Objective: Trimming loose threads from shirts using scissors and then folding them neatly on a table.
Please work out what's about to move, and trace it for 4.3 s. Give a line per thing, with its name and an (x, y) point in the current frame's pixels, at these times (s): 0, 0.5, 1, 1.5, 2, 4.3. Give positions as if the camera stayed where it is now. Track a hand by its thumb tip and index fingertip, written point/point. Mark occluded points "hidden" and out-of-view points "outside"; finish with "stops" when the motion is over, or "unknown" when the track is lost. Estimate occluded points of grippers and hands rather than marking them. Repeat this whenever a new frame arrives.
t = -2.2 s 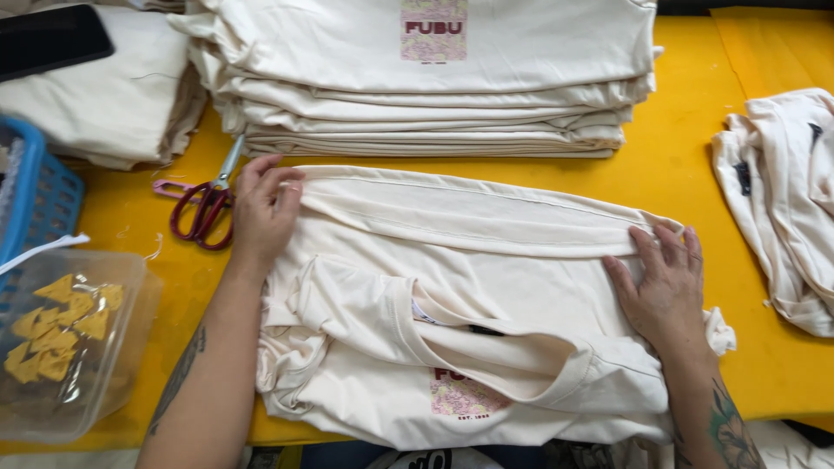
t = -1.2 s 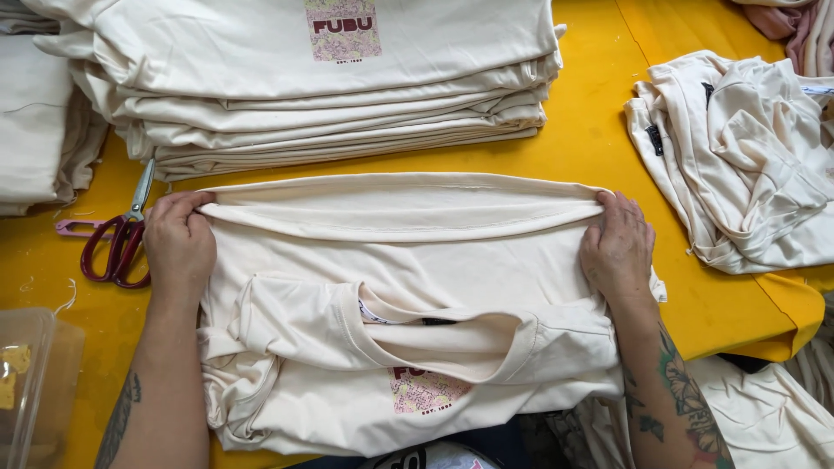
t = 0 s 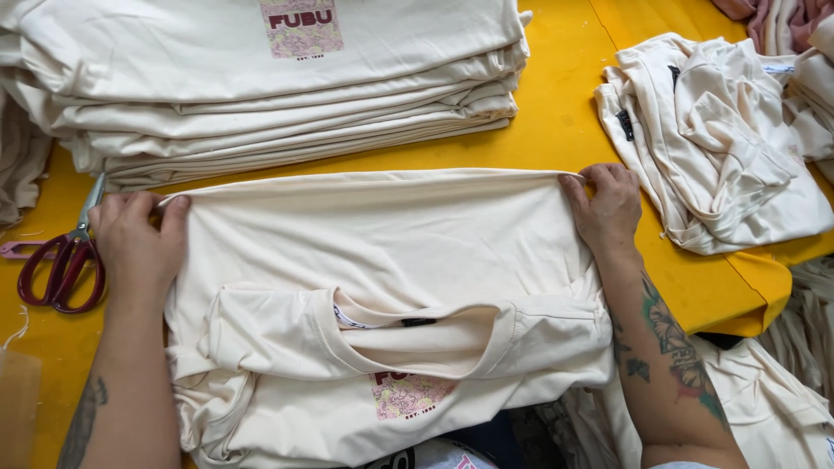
cream FUBU T-shirt: (388, 310) (395, 310) (393, 320) (404, 313) (409, 309) outside
left hand: (181, 202)/(161, 207) (176, 216)/(168, 201) (129, 242)/(172, 238) (161, 199)/(154, 211) (187, 215)/(162, 217) outside
right hand: (565, 177)/(581, 182) (567, 185)/(572, 177) (592, 195)/(576, 198) (576, 173)/(584, 181) (577, 173)/(587, 179) outside

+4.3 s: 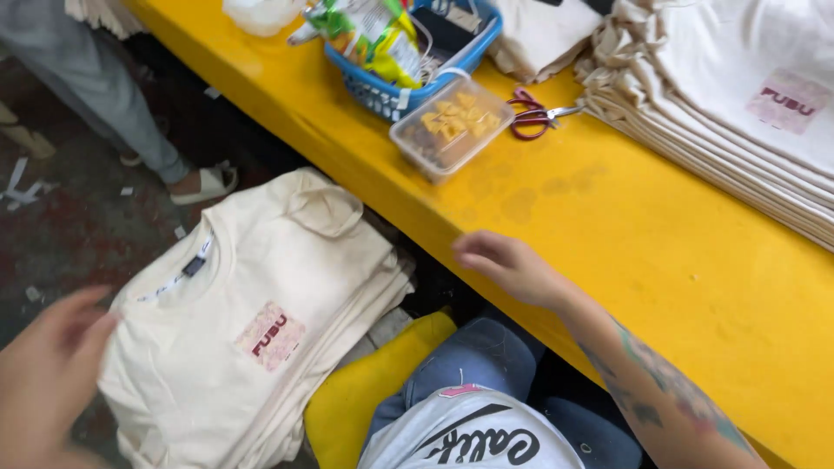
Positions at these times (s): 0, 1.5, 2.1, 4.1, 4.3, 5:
cream FUBU T-shirt: outside outside outside outside outside (698, 264)
yellow tortilla chip: hidden (470, 128) (548, 120) hidden hidden hidden
left hand: (113, 318)/(103, 291) (469, 139)/(465, 119) (537, 131)/(542, 123) (722, 439)/(749, 369) (638, 354)/(625, 345) (772, 158)/(807, 149)
right hand: (465, 259)/(454, 253) outside outside outside/(770, 440) outside outside

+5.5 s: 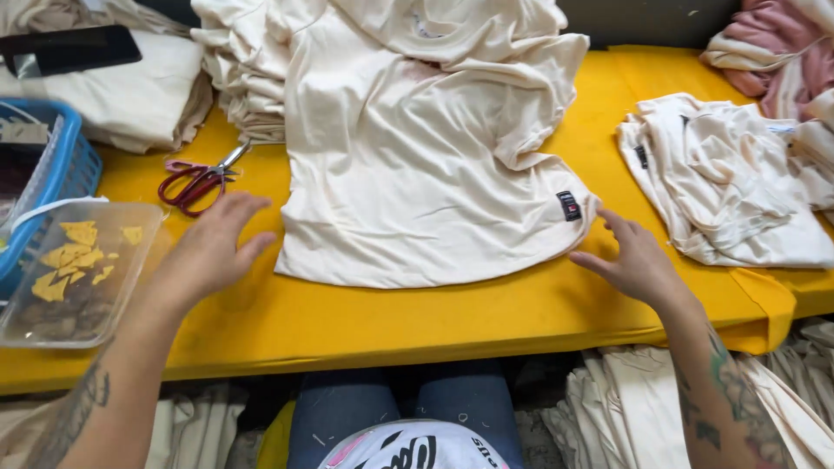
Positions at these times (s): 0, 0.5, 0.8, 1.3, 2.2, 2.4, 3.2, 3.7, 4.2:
cream FUBU T-shirt: (424, 137) (415, 147) (413, 169) (419, 171) (424, 112) (420, 105) (418, 105) (413, 106) (408, 102)
left hand: (269, 237)/(267, 203) (245, 261)/(246, 252) (231, 293)/(236, 265) (229, 250)/(225, 254) (218, 175)/(220, 168) (198, 175)/(214, 169) (171, 175)/(199, 167) (162, 181)/(194, 164) (155, 177)/(187, 155)
right hand: (574, 258)/(598, 213) (598, 228)/(602, 223) (584, 277)/(582, 255) (582, 275)/(585, 282) (631, 162)/(619, 167) (630, 160)/(606, 176) (641, 172)/(615, 172) (635, 170)/(610, 179) (631, 173)/(618, 172)

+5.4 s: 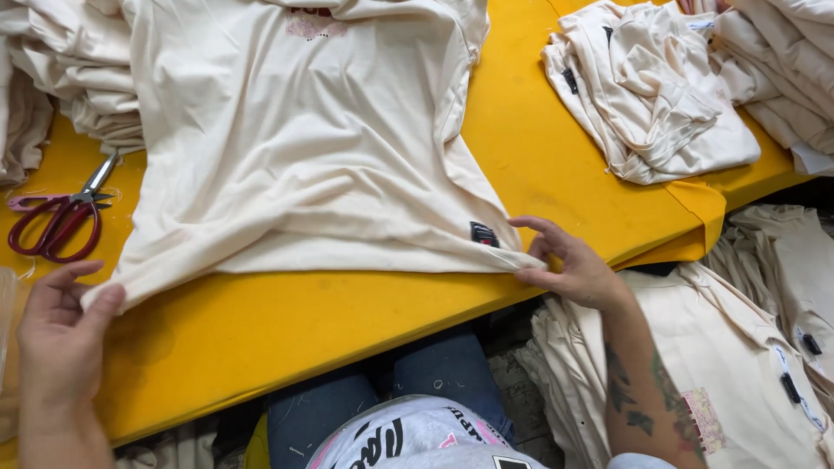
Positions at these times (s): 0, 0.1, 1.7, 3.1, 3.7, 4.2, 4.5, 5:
cream FUBU T-shirt: (306, 130) (306, 148) (313, 51) (415, 204) (445, 219) (391, 270) stops
left hand: (120, 289)/(93, 265) (123, 303)/(104, 278) outside (347, 411)/(340, 355) (293, 393)/(281, 398) outside/(238, 461) (163, 272)/(154, 266) (260, 280)/(263, 264)
right hand: (519, 275)/(509, 224) (543, 261)/(537, 248) (630, 95)/(614, 80) (585, 85)/(609, 78) (373, 17)/(366, 24) (256, 142)/(268, 111) (276, 211)/(267, 163) (246, 226)/(265, 173)

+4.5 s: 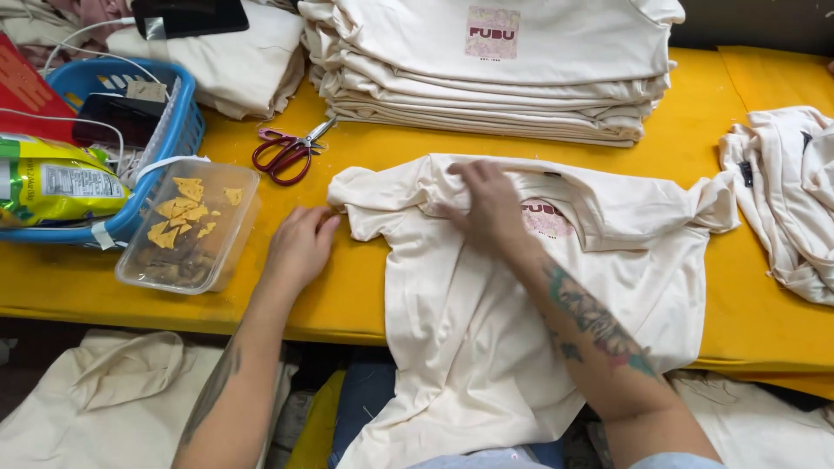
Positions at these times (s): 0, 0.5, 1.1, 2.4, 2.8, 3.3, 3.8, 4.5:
cream FUBU T-shirt: (515, 293) (520, 293) (516, 289) (550, 285) stops
red-handled scissors: (293, 152) (293, 152) (293, 152) (353, 177) (394, 208) (408, 214) (408, 216) (398, 212)
left hand: (339, 225)/(329, 217) (413, 258)/(420, 245) (379, 189)/(379, 176) (348, 201)/(339, 184) (366, 227)/(391, 189) (380, 227)/(405, 195) (380, 227)/(403, 198) (374, 228)/(390, 198)
right hand: (439, 207)/(449, 167) (421, 210)/(449, 174) (508, 202)/(512, 186) (471, 215)/(483, 200) (461, 223)/(475, 203) stops

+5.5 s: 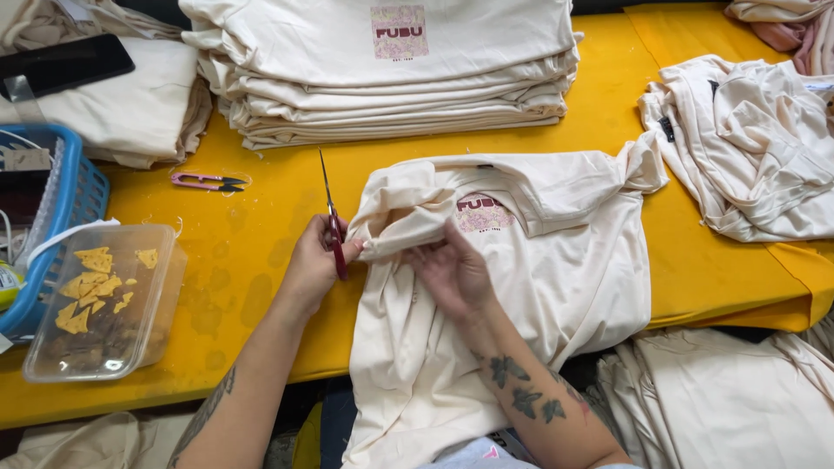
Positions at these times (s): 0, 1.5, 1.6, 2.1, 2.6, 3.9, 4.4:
cream FUBU T-shirt: (498, 284) (486, 291) (496, 289) (493, 291) (496, 291) (469, 298) (467, 302)
red-handled scissors: (334, 228) (258, 238) stops
left hand: (361, 245)/(345, 231) (373, 228)/(379, 213) (362, 206)/(365, 196) (350, 197)/(357, 181) (354, 229)/(349, 213) (469, 186)/(465, 153) (455, 230)/(457, 213)
right hand: (443, 225)/(430, 220) (513, 219)/(499, 195) (520, 205)/(508, 186) (490, 210)/(493, 194) (494, 262)/(494, 247) (528, 245)/(535, 236) (553, 238)/(524, 239)

